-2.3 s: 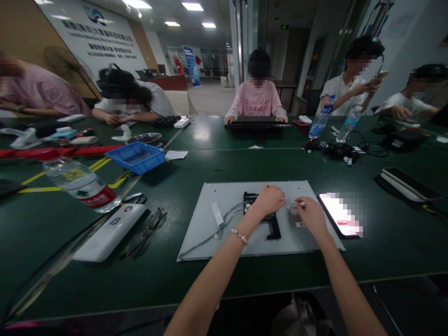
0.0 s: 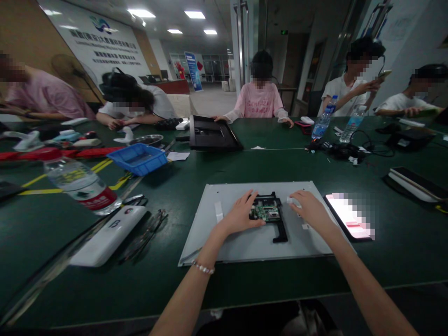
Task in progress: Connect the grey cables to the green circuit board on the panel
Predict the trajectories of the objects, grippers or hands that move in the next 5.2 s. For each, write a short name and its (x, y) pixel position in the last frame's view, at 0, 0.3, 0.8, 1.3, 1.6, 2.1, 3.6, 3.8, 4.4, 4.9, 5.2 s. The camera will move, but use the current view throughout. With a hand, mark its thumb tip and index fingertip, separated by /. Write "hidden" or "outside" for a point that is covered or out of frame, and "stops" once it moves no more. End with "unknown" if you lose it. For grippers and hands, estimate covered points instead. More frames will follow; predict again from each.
small white tape piece: (289, 201) (289, 198) (286, 198) (286, 198) hidden hidden hidden hidden (285, 191) stops
left hand: (264, 224)/(258, 192) (264, 225)/(259, 192) (264, 225)/(258, 191) (265, 225)/(259, 192) (265, 225)/(259, 192) (264, 224)/(254, 188) (264, 225)/(254, 189) (264, 225)/(255, 188) (264, 223)/(256, 187) (240, 208)/(236, 189) (229, 218)/(230, 204)
right hand: (293, 204)/(289, 200) (292, 200)/(290, 203) (292, 202)/(286, 199) (289, 200)/(286, 200) (292, 197)/(288, 199) (264, 189)/(261, 189) (257, 195)/(256, 196) (258, 195)/(256, 196) (288, 191)/(283, 192) (303, 203)/(297, 198) (300, 211)/(296, 206)

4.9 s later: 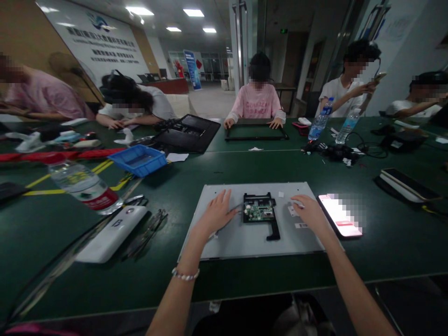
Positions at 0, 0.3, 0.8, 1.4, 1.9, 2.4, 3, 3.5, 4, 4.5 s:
small white tape piece: (281, 194) (281, 194) (281, 194) (281, 194) (281, 197) (252, 195) stops
left hand: (237, 209)/(232, 190) (225, 219)/(226, 205) (219, 216)/(220, 198) (215, 211)/(214, 191) (259, 215)/(255, 196) (257, 216)/(248, 196) (258, 216)/(248, 196) (259, 216)/(247, 195) (267, 227)/(272, 213) (269, 227)/(272, 214)
right hand: (296, 204)/(291, 199) (293, 211)/(290, 206) (298, 211)/(291, 206) (298, 207)/(293, 201) (284, 197)/(285, 200) (255, 194)/(254, 196) (252, 198)/(251, 199) (264, 194)/(257, 192) (296, 211)/(291, 207) (298, 213)/(294, 212)

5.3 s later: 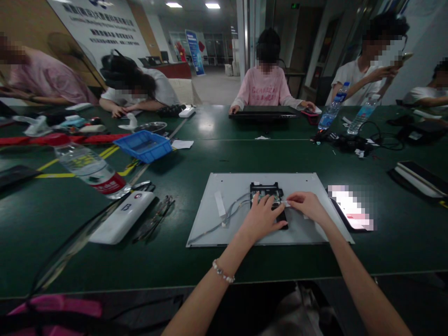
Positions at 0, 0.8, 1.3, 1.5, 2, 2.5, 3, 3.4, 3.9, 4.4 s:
long white tape strip: (220, 203) (220, 203) (220, 204) (221, 204) (229, 195) (238, 211) stops
left hand: (287, 223)/(285, 205) (286, 222)/(285, 205) (227, 192)/(227, 180) (220, 199)/(223, 190) (216, 184)/(219, 181) (233, 198)/(236, 199) (235, 215)/(240, 210) (235, 218)/(237, 210) (234, 216)/(234, 209) (232, 224)/(234, 213)
right hand: (289, 203)/(287, 201) (288, 206)/(284, 205) (292, 199)/(289, 199) (291, 200)/(287, 201) (290, 198)/(283, 195) (249, 229)/(242, 215) (240, 242)/(234, 225) (242, 248)/(235, 227) (243, 247)/(236, 228) (276, 222)/(268, 209)

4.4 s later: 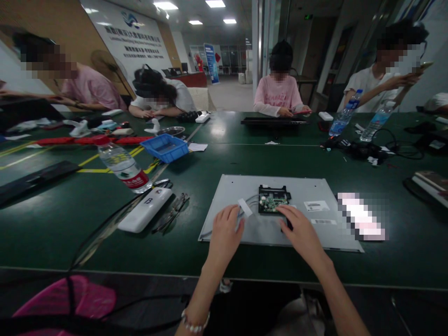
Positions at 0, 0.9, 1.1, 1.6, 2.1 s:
long white tape strip: (245, 207) (232, 198) (232, 203) stops
eyeglasses: (171, 213) (171, 213) (171, 213) (177, 206) (270, 259)
left hand: (242, 221)/(243, 210) (235, 208)/(237, 207) (215, 204)/(214, 196) (174, 212)/(171, 214) (266, 253)/(265, 262)
right hand: (283, 221)/(276, 209) (303, 206)/(299, 203) (303, 207)/(298, 204) (301, 206)/(295, 204) (288, 274)/(275, 272)

